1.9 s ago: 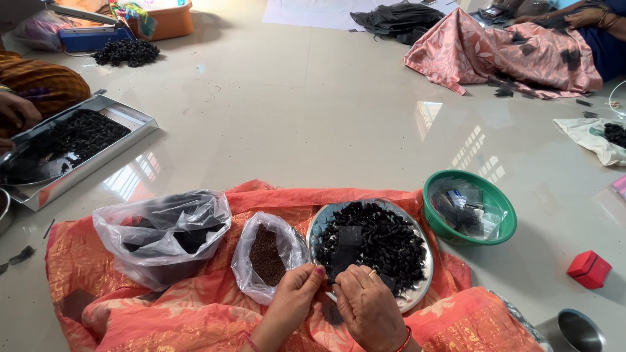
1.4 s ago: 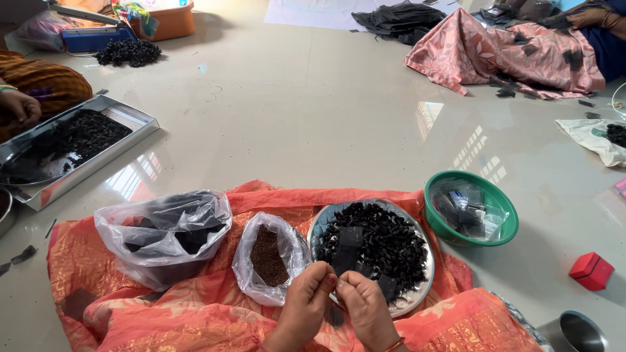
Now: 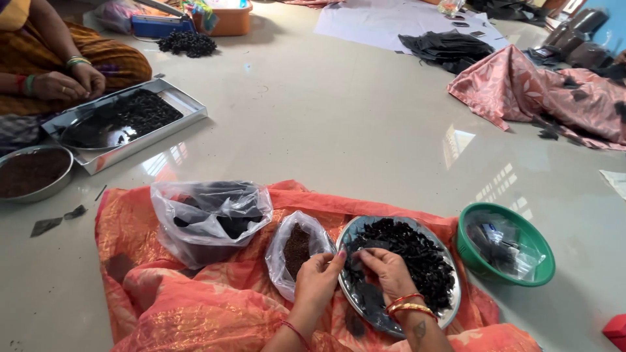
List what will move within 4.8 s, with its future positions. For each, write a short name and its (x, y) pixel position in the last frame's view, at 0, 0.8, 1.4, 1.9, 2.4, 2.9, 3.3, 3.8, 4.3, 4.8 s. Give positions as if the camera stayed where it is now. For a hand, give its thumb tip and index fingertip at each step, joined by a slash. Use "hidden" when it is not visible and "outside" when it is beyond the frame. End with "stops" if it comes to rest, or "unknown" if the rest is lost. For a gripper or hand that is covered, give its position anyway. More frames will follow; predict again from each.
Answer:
black mesh square: (352, 260) (307, 250) (337, 265) (345, 269) (359, 273) (358, 274) (359, 274) (372, 273) (360, 281) (360, 288)
left hand: (341, 253)/(336, 258) (295, 242)/(302, 240) (329, 256)/(337, 258) (335, 259)/(342, 262) (348, 267)/(356, 273) (347, 267)/(355, 271) (352, 266)/(359, 278) (366, 293)/(371, 274) (353, 272)/(355, 277) (358, 290)/(356, 300)
right hand: (365, 253)/(357, 257) (328, 243)/(331, 240) (347, 268)/(344, 260) (370, 279)/(362, 268) (371, 275)/(369, 272) (369, 273)/(372, 271) (369, 277)/(369, 272) (377, 271)/(376, 267) (363, 279)/(363, 275) (363, 293)/(353, 283)

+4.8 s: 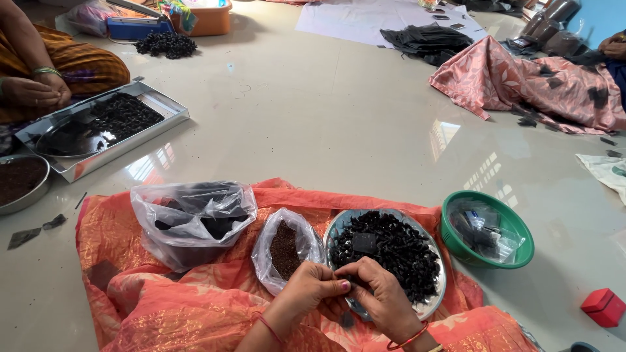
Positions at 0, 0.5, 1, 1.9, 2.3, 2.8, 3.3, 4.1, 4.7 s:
black mesh square: (346, 280) (353, 283) (350, 277) (344, 271) (336, 260) (355, 272) (346, 271) (345, 273) hidden
left hand: (345, 282)/(344, 292) (346, 283)/(343, 291) (346, 277)/(350, 281) (342, 267)/(341, 282) (335, 259)/(332, 276) (352, 268)/(341, 280) (340, 264)/(347, 280) (342, 267)/(342, 285) (342, 267)/(337, 253)
right hand: (350, 285)/(340, 275) (351, 295)/(344, 277) (356, 269)/(352, 270) (349, 276)/(352, 276) (351, 276)/(355, 253) (356, 275)/(352, 281) (349, 281)/(352, 270) (349, 281)/(352, 279) (367, 265)/(368, 274)

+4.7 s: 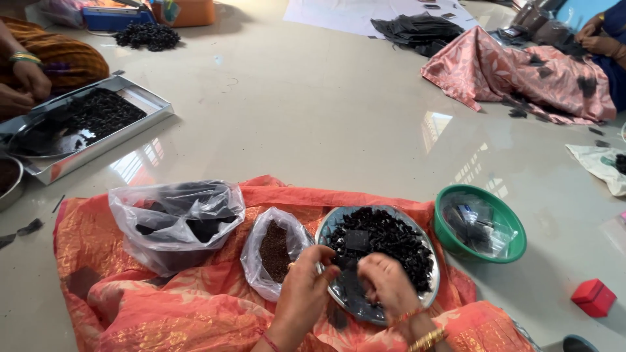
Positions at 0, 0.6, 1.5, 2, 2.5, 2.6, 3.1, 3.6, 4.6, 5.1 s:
black mesh square: (356, 241) (353, 228) (274, 239) (316, 273) (320, 280) (327, 278) (322, 273) (319, 273) (330, 270) (337, 267)
left hand: (337, 268)/(331, 252) (298, 247)/(300, 246) (271, 235)/(277, 227) (317, 260)/(325, 259) (320, 265)/(329, 264) (319, 265)/(329, 263) (319, 267)/(327, 266) (318, 264)/(327, 266) (324, 270)/(334, 268) (333, 270)/(337, 265)
right hand: (362, 263)/(363, 273) (361, 225)/(363, 224) (296, 253)/(299, 250) (325, 264)/(327, 262) (329, 267)/(336, 263) (340, 262)/(340, 256) (334, 278)/(335, 273) (332, 277)/(331, 266) (342, 263)/(344, 262) (347, 262)/(346, 260)

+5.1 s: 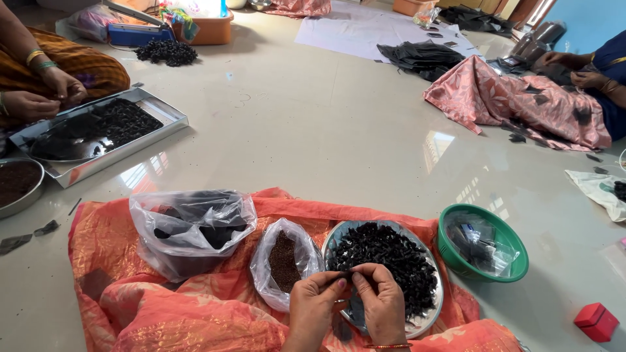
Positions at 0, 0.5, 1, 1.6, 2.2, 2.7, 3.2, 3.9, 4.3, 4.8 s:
black mesh square: (348, 277) (346, 288) (351, 310) (351, 293) (354, 301) (349, 299) (355, 300) (353, 302) (360, 299) (353, 299)
left hand: (342, 280)/(346, 276) (342, 287)/(348, 289) (348, 314)/(347, 321) (346, 294)/(347, 304) (352, 297)/(351, 308) (344, 305)/(354, 309) (352, 300)/(350, 298) (350, 301)/(347, 313) (362, 302)/(357, 304) (350, 295)/(352, 311)
right hand: (357, 273)/(355, 271) (351, 283)/(351, 281) (351, 317)/(346, 308) (359, 291)/(356, 285) (359, 289)/(360, 296) (357, 305)/(343, 289) (358, 302)/(363, 302) (353, 308)/(359, 297) (367, 296)/(358, 303) (352, 310)/(355, 290)

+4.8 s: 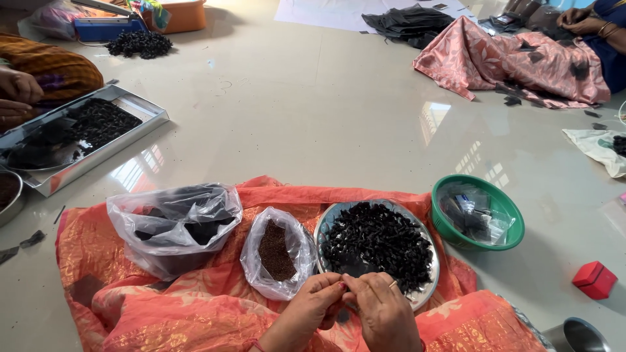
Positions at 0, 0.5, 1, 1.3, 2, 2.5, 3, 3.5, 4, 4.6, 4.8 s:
black mesh square: hidden hidden hidden hidden (360, 252) (323, 252) (275, 237) (316, 262) (321, 267) (327, 265) (329, 263)
left hand: (343, 280)/(347, 296) (342, 294)/(347, 292) (342, 280)/(341, 297) (340, 279)/(340, 275) (299, 254)/(303, 257) (312, 246)/(315, 245) (266, 238)/(274, 237) (310, 255)/(319, 253) (315, 258)/(324, 256) (317, 261)/(326, 261) (319, 263)/(329, 263)
right hand: (345, 296)/(346, 275) (361, 282)/(361, 301) (345, 290)/(358, 297) (363, 272)/(363, 290) (363, 244)/(367, 243) (335, 240)/(331, 242) (282, 262)/(285, 259) (316, 247)/(320, 243) (323, 258)/(323, 254) (339, 275)/(336, 263) (339, 267)/(338, 262)

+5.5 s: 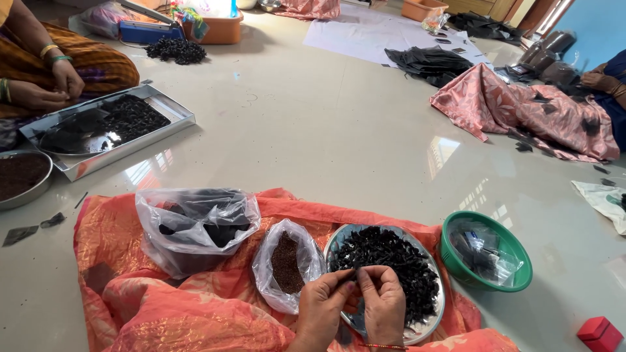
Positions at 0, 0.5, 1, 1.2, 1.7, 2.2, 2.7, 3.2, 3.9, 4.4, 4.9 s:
black mesh square: (355, 276) (348, 277) (350, 285) (351, 290) (353, 297) (358, 309) (358, 290) (357, 289) (352, 287) (365, 300) (357, 305)
left hand: (352, 283)/(357, 273) (343, 278)/(346, 277) (348, 288)/(350, 289) (349, 296)/(351, 295) (350, 298)/(348, 303) (355, 309)/(353, 317) (354, 292)/(349, 291) (353, 286)/(348, 295) (344, 279)/(345, 313) (377, 293)/(362, 300) (356, 304)/(353, 312)
right hand: (363, 272)/(363, 272) (355, 281)/(354, 275) (355, 294)/(351, 280) (359, 291)/(357, 285) (360, 299)/(349, 286) (359, 313)/(353, 303) (361, 292)/(366, 291) (367, 301)/(366, 281) (369, 300)/(368, 308) (364, 305)/(363, 314) (363, 305)/(365, 320)

